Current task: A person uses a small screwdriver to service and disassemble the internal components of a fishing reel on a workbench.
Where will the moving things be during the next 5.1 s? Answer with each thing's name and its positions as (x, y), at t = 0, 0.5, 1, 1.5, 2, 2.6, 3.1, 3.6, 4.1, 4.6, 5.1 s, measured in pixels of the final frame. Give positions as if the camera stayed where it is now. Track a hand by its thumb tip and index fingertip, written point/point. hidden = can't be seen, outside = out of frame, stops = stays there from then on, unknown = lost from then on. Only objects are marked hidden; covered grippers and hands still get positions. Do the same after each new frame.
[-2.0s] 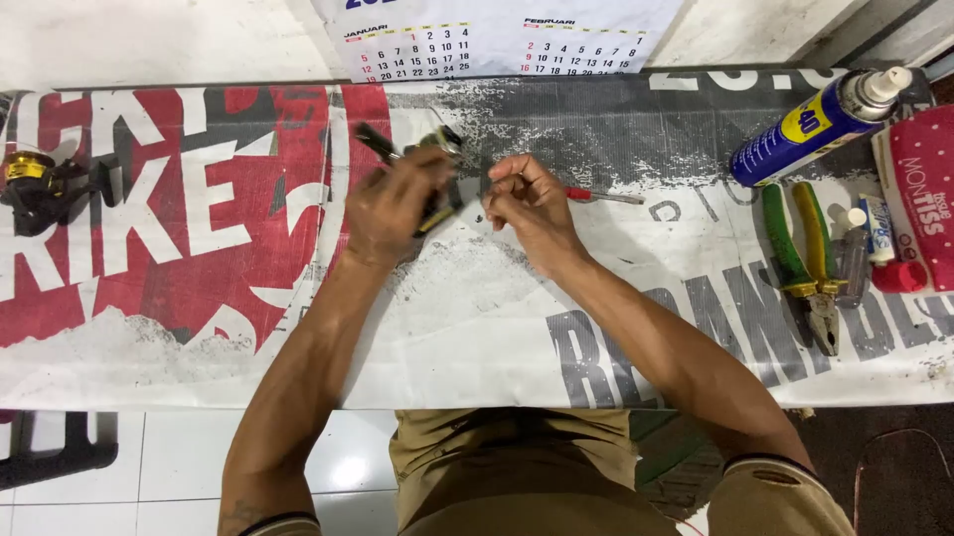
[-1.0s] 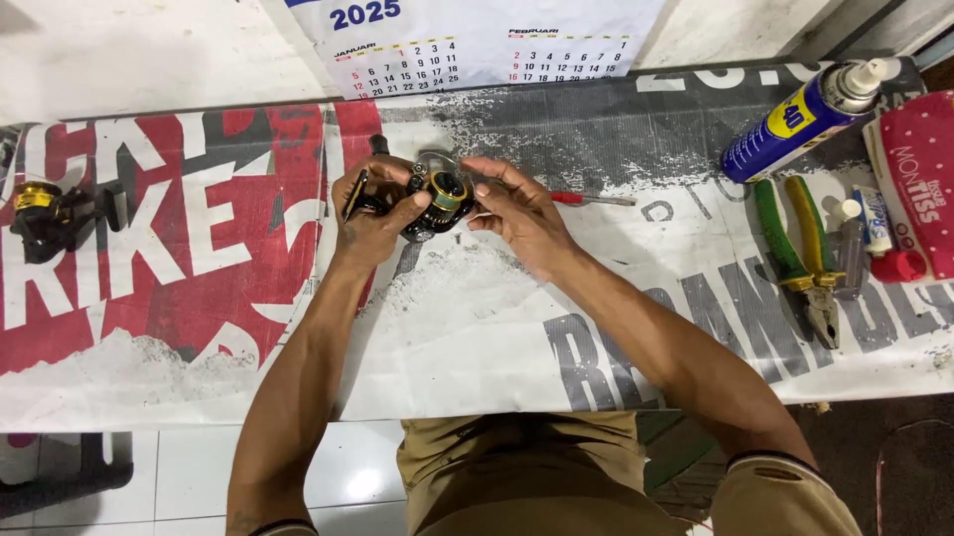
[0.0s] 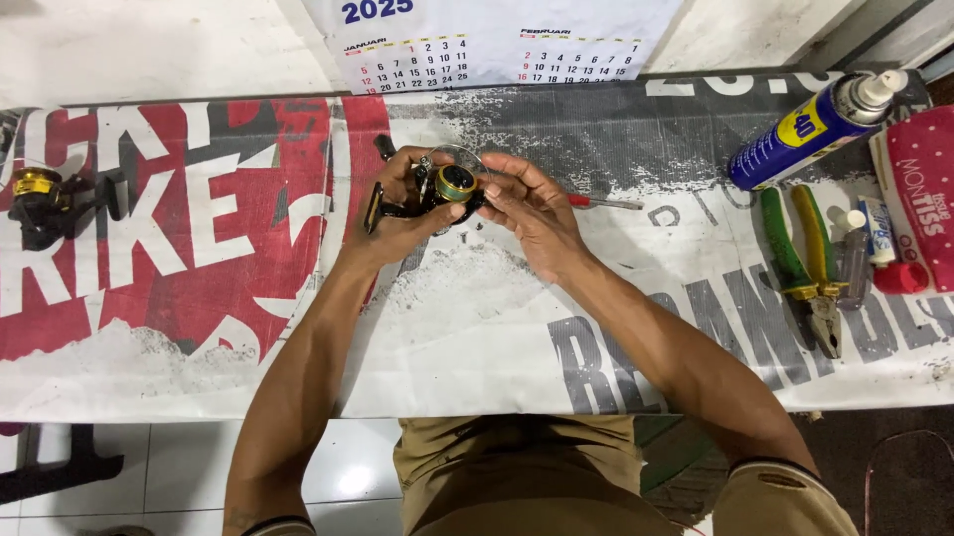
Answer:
black and gold spinning reel with green line: (440, 191) (439, 195) (430, 197) (430, 206) (430, 204) (436, 196) (436, 195) (434, 197) (431, 206) (445, 226) (448, 247)
bail wire with black end piece: (464, 153) (465, 158) (465, 174) (468, 178) (468, 177) (467, 172) (468, 170) (467, 163) (462, 161) (467, 180) (502, 258)
left hand: (462, 207)/(448, 155) (452, 202)/(441, 149) (426, 176)/(447, 156) (429, 168)/(456, 162) (427, 166)/(453, 158) (442, 169)/(461, 158) (440, 171)/(457, 158) (427, 167)/(440, 159) (422, 186)/(432, 176) (436, 198)/(428, 198) (456, 223)/(446, 210)
right hand: (489, 189)/(487, 157) (485, 190)/(482, 165) (471, 204)/(472, 173) (471, 209)/(474, 193) (473, 212)/(473, 188) (470, 205)/(474, 184) (471, 201)/(474, 180) (474, 211)/(485, 166) (491, 191)/(479, 163) (486, 192)/(494, 220) (471, 196)/(489, 227)

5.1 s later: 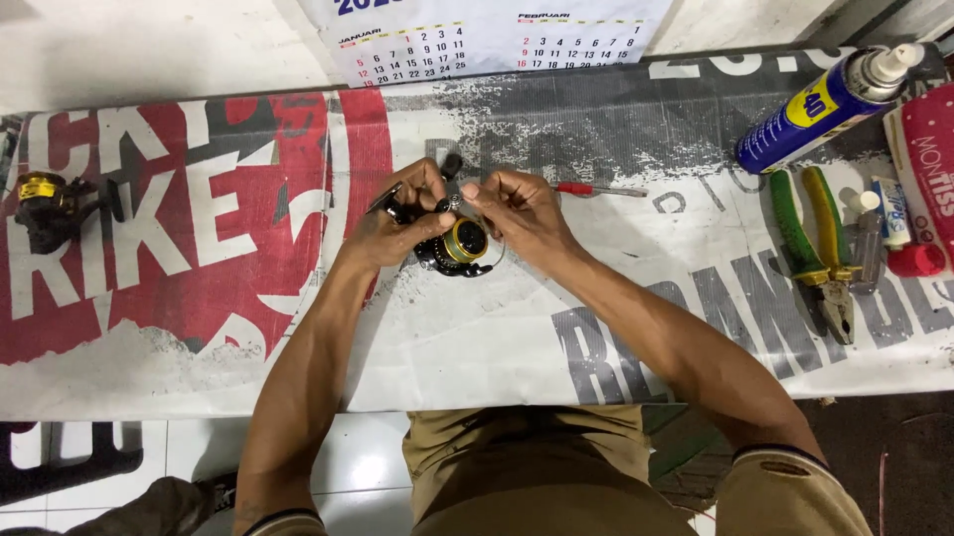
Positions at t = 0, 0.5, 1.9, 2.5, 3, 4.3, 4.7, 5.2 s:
black and gold spinning reel with green line: (447, 241) (442, 236) (422, 173) (407, 172) (392, 150) (401, 136) (392, 141) (392, 141)
bail wire with black end piece: (502, 250) (496, 243) (458, 166) (463, 142) (474, 153) (486, 175) (485, 184) (473, 170)
left hand: (455, 216)/(444, 203) (449, 208)/(442, 192) (425, 156)/(440, 140) (399, 153)/(421, 130) (391, 134)/(398, 119) (420, 158)/(398, 119) (368, 166)/(348, 101) (422, 178)/(407, 159)
right hand: (469, 188)/(488, 219) (451, 196)/(449, 191) (464, 171)/(459, 162) (472, 147)/(468, 130) (490, 135)/(482, 120) (500, 145)/(489, 135) (491, 149)/(482, 143) (489, 160)/(476, 151)

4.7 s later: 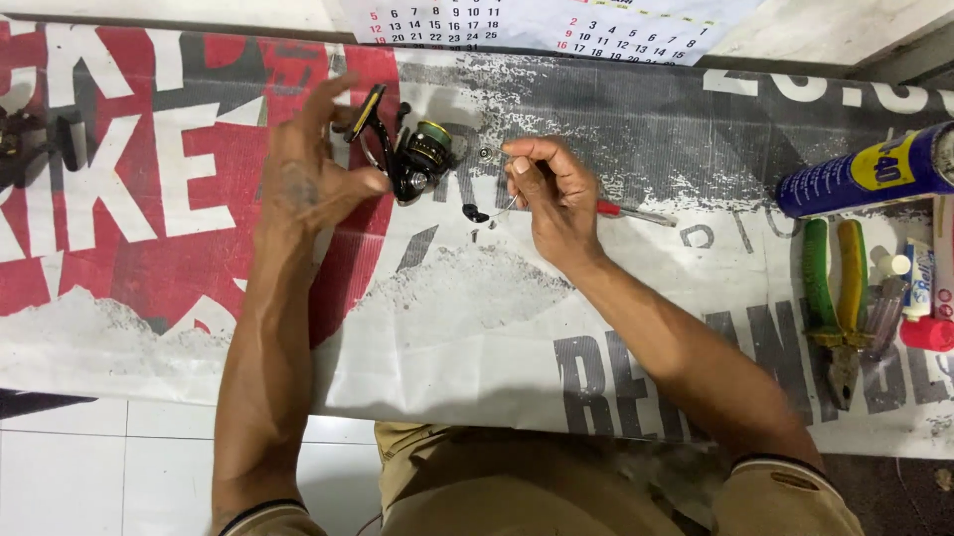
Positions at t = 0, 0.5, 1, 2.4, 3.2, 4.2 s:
bail wire with black end piece: (505, 201) (495, 187) (482, 181) (481, 167) (486, 199) (473, 217)
left hand: (375, 177)/(355, 78) (437, 194)/(421, 168) (456, 193)/(462, 175) (454, 167)/(465, 148) (477, 187)/(497, 167) (471, 186)/(485, 187)
right hand: (518, 163)/(508, 153) (516, 179)/(502, 165) (495, 209)/(488, 194) (485, 217)/(478, 205) (501, 184)/(503, 175) (500, 179)/(492, 162)

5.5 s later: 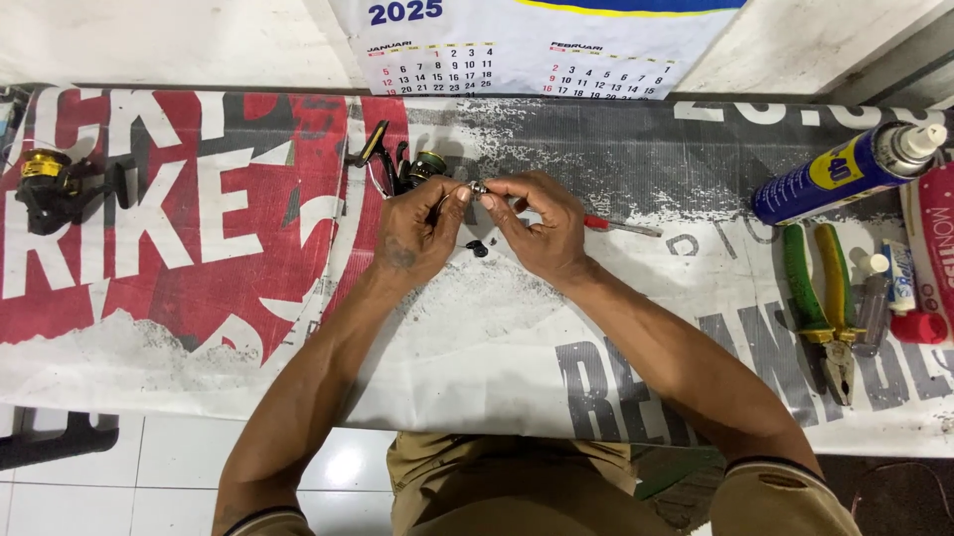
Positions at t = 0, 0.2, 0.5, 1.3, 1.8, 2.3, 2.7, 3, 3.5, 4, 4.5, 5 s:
bail wire with black end piece: (459, 229) (458, 231) (454, 235) (454, 239) (455, 240) (457, 240) (456, 242) (455, 239) (464, 236) (450, 233) (433, 207) (447, 221)
left hand: (464, 190)/(474, 202) (462, 185)/(471, 197) (465, 189)/(479, 200) (472, 191)/(484, 208) (471, 191)/(482, 208) (472, 190)/(482, 209) (472, 192)/(483, 208) (470, 191)/(481, 208) (478, 194)/(487, 201) (463, 180)/(479, 192) (426, 166)/(449, 167) (434, 181)/(462, 172)
right hand: (487, 198)/(490, 185) (487, 196)/(490, 183) (493, 198)/(490, 184) (487, 204)/(483, 189) (487, 201)/(484, 189) (482, 206)/(490, 187) (481, 207)/(492, 189) (489, 200)/(486, 187) (487, 198)/(490, 187) (510, 182)/(501, 176) (493, 196)/(490, 191) (466, 238)/(464, 232)

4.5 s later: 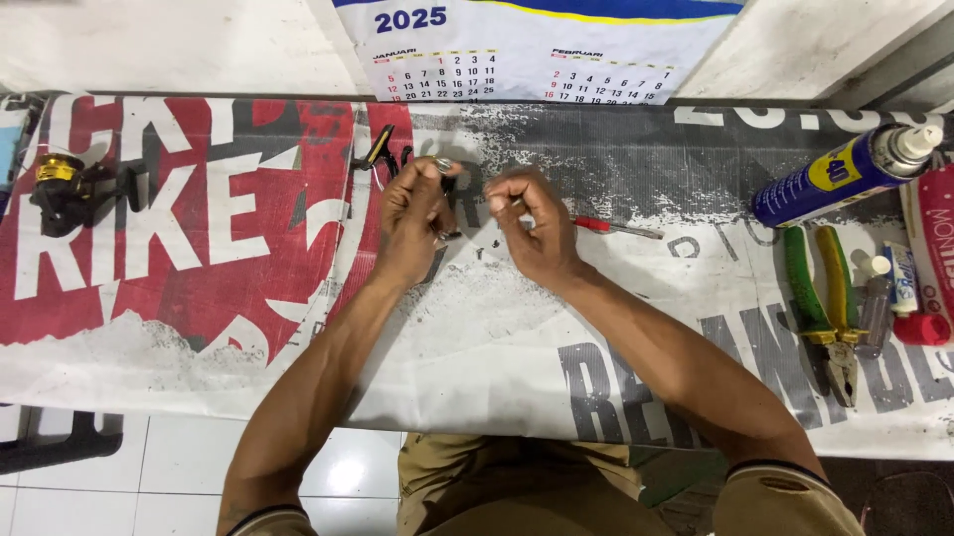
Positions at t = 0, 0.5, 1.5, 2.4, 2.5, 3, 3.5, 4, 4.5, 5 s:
bail wire with black end piece: (438, 208) (452, 222) (472, 228) (470, 230) (473, 232) (481, 234) (450, 230) (464, 234) (462, 237) (453, 226)
crumpled stained tissue wad: hidden hidden (504, 184) (511, 174) (501, 186) (509, 183) (476, 207) hidden hidden hidden
left hand: (431, 168)/(454, 169) (440, 182)/(467, 174) (467, 185)/(486, 183) (470, 187)/(489, 187) (479, 186)/(497, 187) (491, 187)/(496, 179) (430, 188)/(452, 180) (449, 191)/(475, 182) (445, 192)/(468, 185) (444, 175)/(468, 173)
right hand: (497, 198)/(494, 193) (471, 239)/(469, 233) (500, 194)/(502, 164) (514, 172)/(507, 148) (495, 192)/(494, 164) (500, 184)/(494, 162) (480, 210)/(474, 185) (459, 237)/(469, 233) (465, 239)/(483, 231) (486, 212)/(489, 198)

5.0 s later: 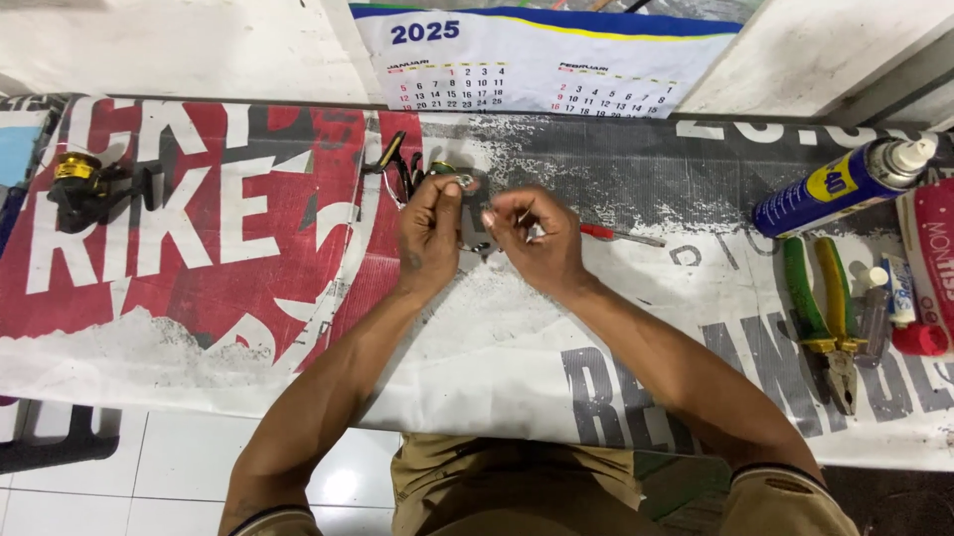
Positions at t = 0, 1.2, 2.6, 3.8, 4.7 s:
bail wire with black end piece: (461, 229) (469, 233) (477, 241) stops
left hand: (453, 181)/(477, 179) (467, 194)/(486, 192) (481, 202)/(500, 202) (472, 192)/(488, 188) (483, 197)/(499, 196)
right hand: (492, 217)/(495, 204) (510, 191)/(506, 178) (499, 202)/(497, 190) (508, 197)/(508, 186) (497, 202)/(501, 192)

